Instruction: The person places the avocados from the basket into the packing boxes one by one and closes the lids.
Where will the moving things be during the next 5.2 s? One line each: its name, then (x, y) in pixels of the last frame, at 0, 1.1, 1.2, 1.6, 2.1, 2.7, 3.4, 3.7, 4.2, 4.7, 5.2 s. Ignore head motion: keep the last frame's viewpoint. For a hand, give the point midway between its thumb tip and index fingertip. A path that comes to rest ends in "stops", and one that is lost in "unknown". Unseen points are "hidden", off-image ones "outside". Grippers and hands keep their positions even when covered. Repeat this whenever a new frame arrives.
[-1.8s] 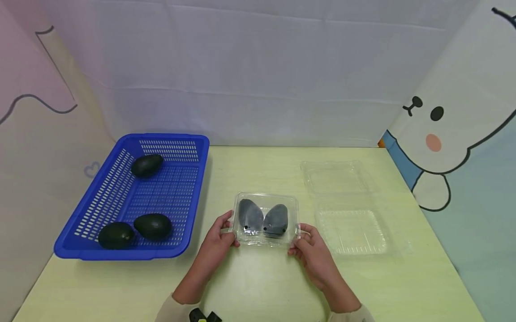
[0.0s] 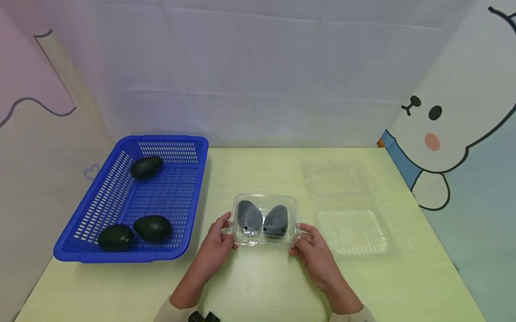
clear plastic box with two avocados: (264, 220) (260, 207) (260, 207) (260, 207) (260, 205) (258, 196) (257, 188) stops
left hand: (230, 224) (234, 217) (234, 217) (247, 220) (253, 230) (252, 220) (252, 212) (252, 211) (252, 211) (250, 210) (240, 200)
right hand: (294, 232) (290, 218) (289, 218) (276, 226) (270, 230) (268, 220) (267, 210) (273, 208) (329, 191) (378, 195) (391, 200)

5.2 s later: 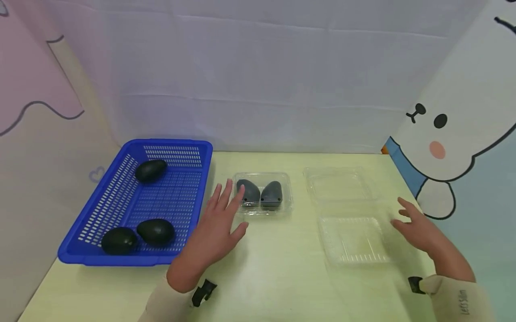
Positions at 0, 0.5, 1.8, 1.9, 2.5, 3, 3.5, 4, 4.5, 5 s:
open clear plastic clamshell box: (350, 216) (350, 216) (339, 226) (337, 227) (336, 233) (334, 235) stops
dark green avocado: (151, 171) (151, 171) (151, 171) (151, 171) (151, 171) (151, 171) (151, 171) (159, 168) (160, 171) (161, 174)
left hand: (243, 205) (210, 184) (165, 155) (162, 155) (158, 155) (155, 157) (156, 163) (157, 166) (158, 171) (160, 174)
right hand: (395, 207) (392, 216) (382, 230) (382, 232) (380, 239) (380, 242) (379, 247) stops

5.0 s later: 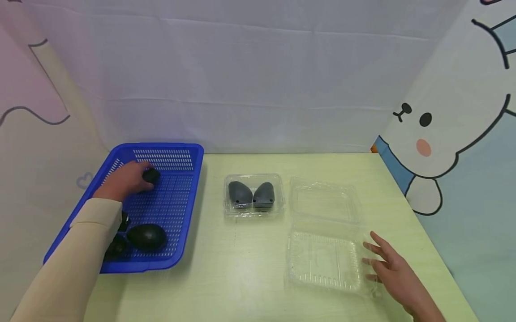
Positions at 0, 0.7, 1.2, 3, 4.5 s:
dark green avocado: (149, 176) (162, 158) (188, 163) (303, 224) (316, 246)
left hand: (151, 178) (164, 159) (192, 163) (303, 225) (314, 246)

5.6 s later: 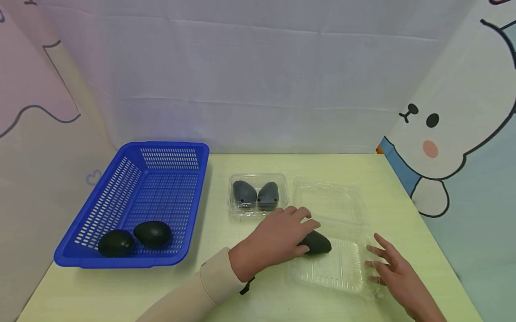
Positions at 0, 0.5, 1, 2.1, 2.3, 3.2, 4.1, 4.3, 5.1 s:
dark green avocado: (152, 234) (152, 234) (152, 234) (152, 234) (152, 234) (152, 234) (159, 233) (159, 234) (161, 215)
left hand: (310, 237) (280, 211) (249, 197) (180, 199) (176, 203) (169, 223) (166, 233) (165, 235) (167, 215)

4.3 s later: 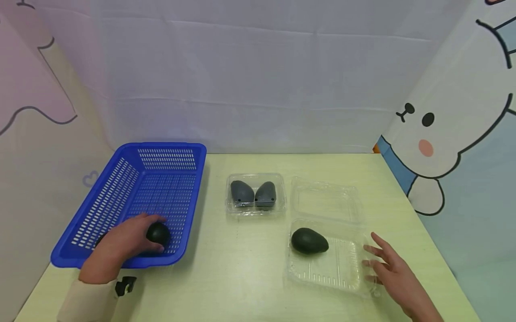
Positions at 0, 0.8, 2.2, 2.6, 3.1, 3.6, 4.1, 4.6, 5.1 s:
dark green avocado: (156, 234) (157, 216) (230, 211) (250, 214) (275, 222) (294, 235) (309, 250) (317, 258) (321, 269)
left hand: (163, 235) (164, 216) (235, 212) (255, 215) (279, 224) (299, 237) (312, 251) (319, 259) (323, 271)

